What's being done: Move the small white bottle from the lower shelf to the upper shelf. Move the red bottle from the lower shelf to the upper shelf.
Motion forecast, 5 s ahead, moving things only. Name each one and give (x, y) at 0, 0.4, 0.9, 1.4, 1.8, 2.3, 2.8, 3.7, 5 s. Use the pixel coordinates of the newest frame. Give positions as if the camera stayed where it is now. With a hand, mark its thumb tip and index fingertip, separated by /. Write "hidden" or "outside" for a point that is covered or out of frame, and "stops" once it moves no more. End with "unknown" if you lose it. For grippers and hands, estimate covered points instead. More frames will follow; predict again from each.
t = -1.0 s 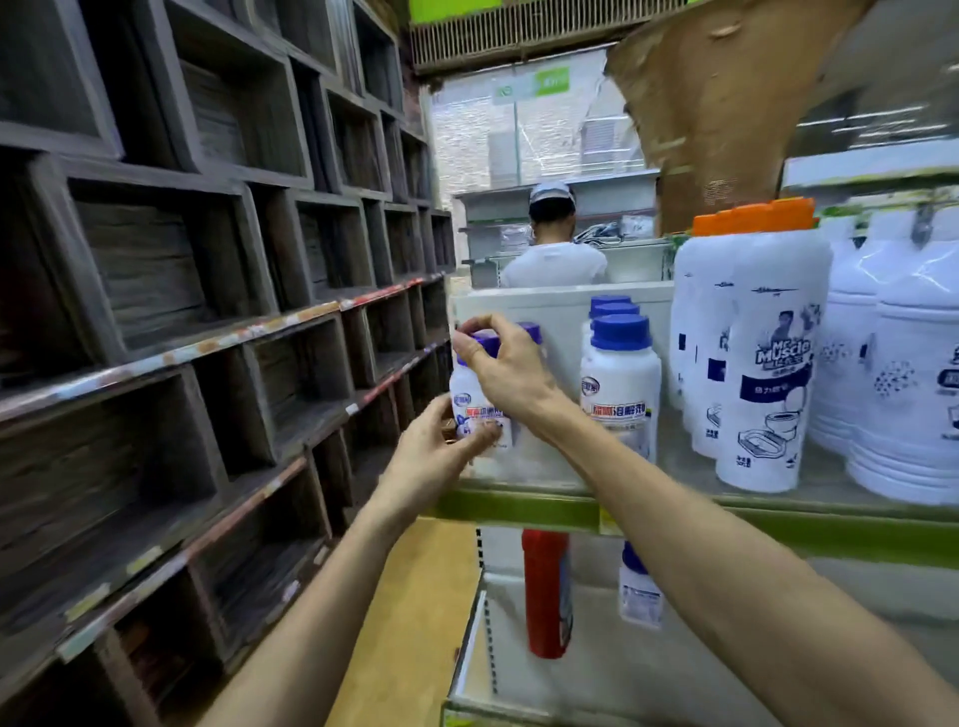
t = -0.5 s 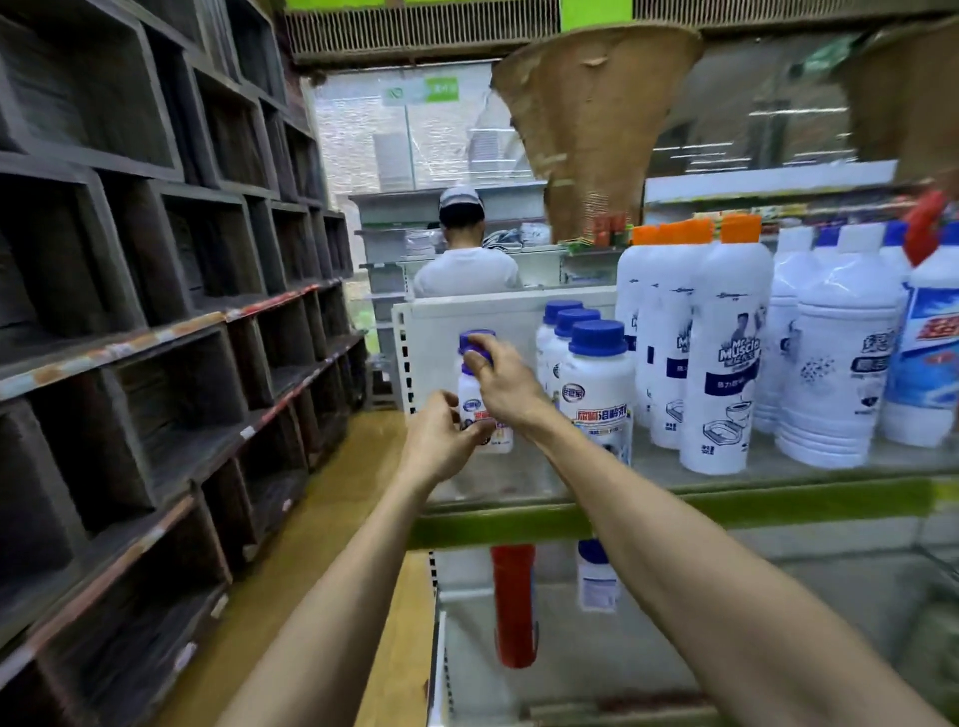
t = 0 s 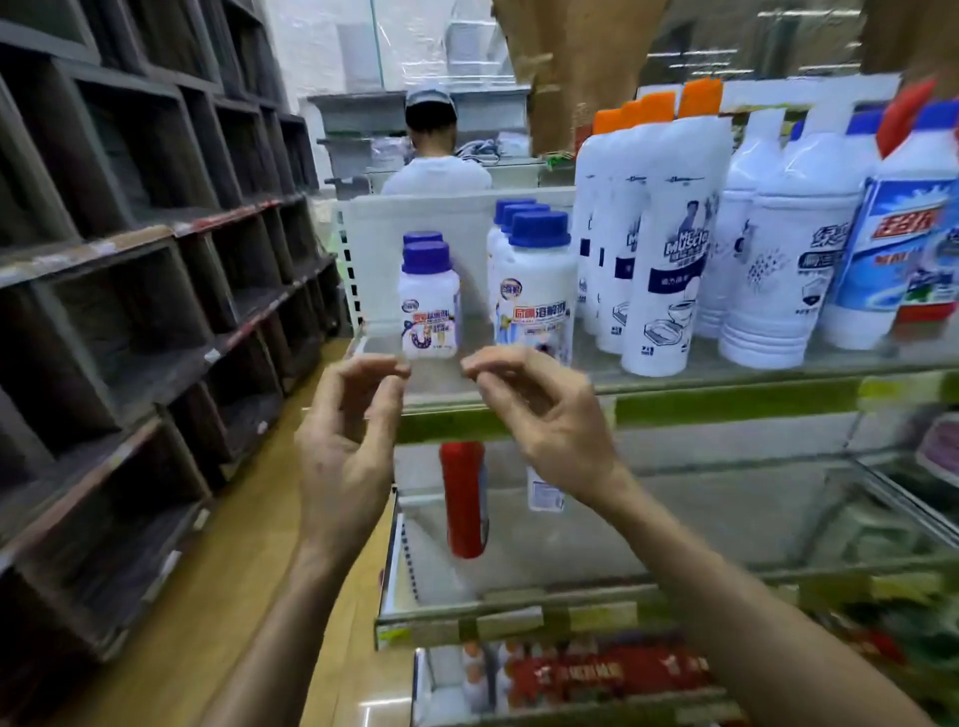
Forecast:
small white bottle with purple cap: (544, 489) (544, 489) (544, 489) (550, 483) (539, 541) (537, 580) (473, 397) (425, 324) (426, 323)
left hand: (393, 380)/(395, 370) (480, 515)/(483, 511) (523, 513)/(522, 509) (512, 536)/(514, 534) (574, 581)/(529, 532) (532, 608)/(526, 577) (482, 451)/(441, 390) (421, 332)/(395, 299) (502, 508)/(458, 489)
right hand: (484, 377)/(474, 367) (569, 498)/(563, 494) (563, 470)/(574, 438) (542, 471)/(554, 453) (531, 489)/(565, 490) (538, 511)/(550, 520) (471, 333)/(474, 305) (412, 283)/(425, 248) (539, 479)/(539, 473)

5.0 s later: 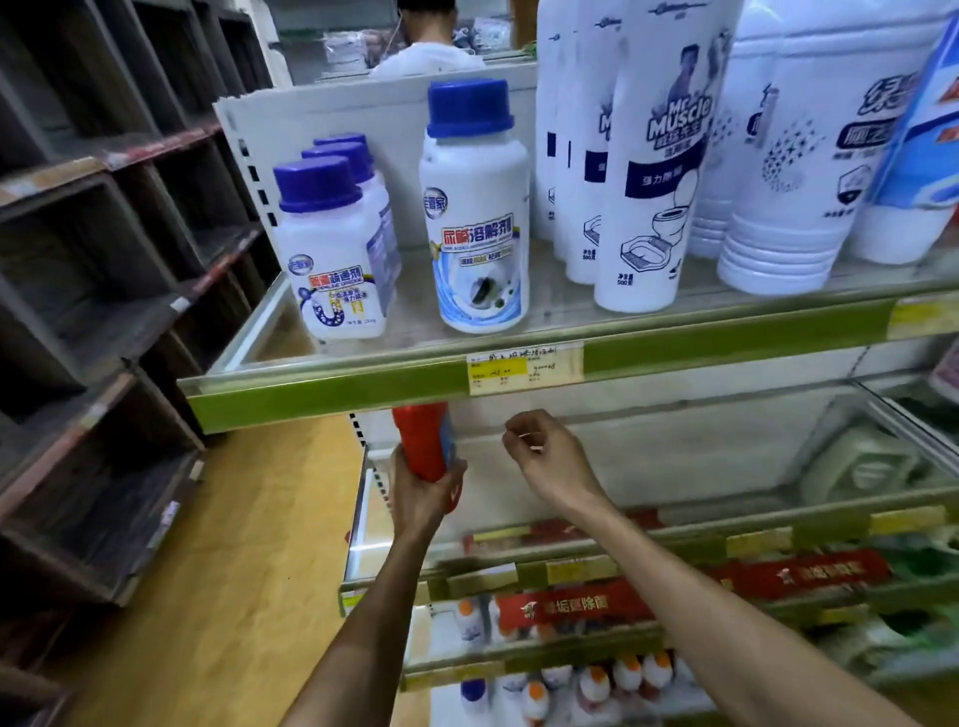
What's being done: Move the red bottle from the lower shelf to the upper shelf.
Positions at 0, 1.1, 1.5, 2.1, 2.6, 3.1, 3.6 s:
red angled-neck cleaner bottle: (427, 445) (578, 639) outside outside outside outside outside
left hand: (469, 463)/(422, 443) (578, 642)/(560, 618) outside/(695, 701) outside outside outside outside
right hand: (505, 433)/(505, 426) (535, 496)/(529, 510) (719, 562)/(682, 560) outside outside outside outside

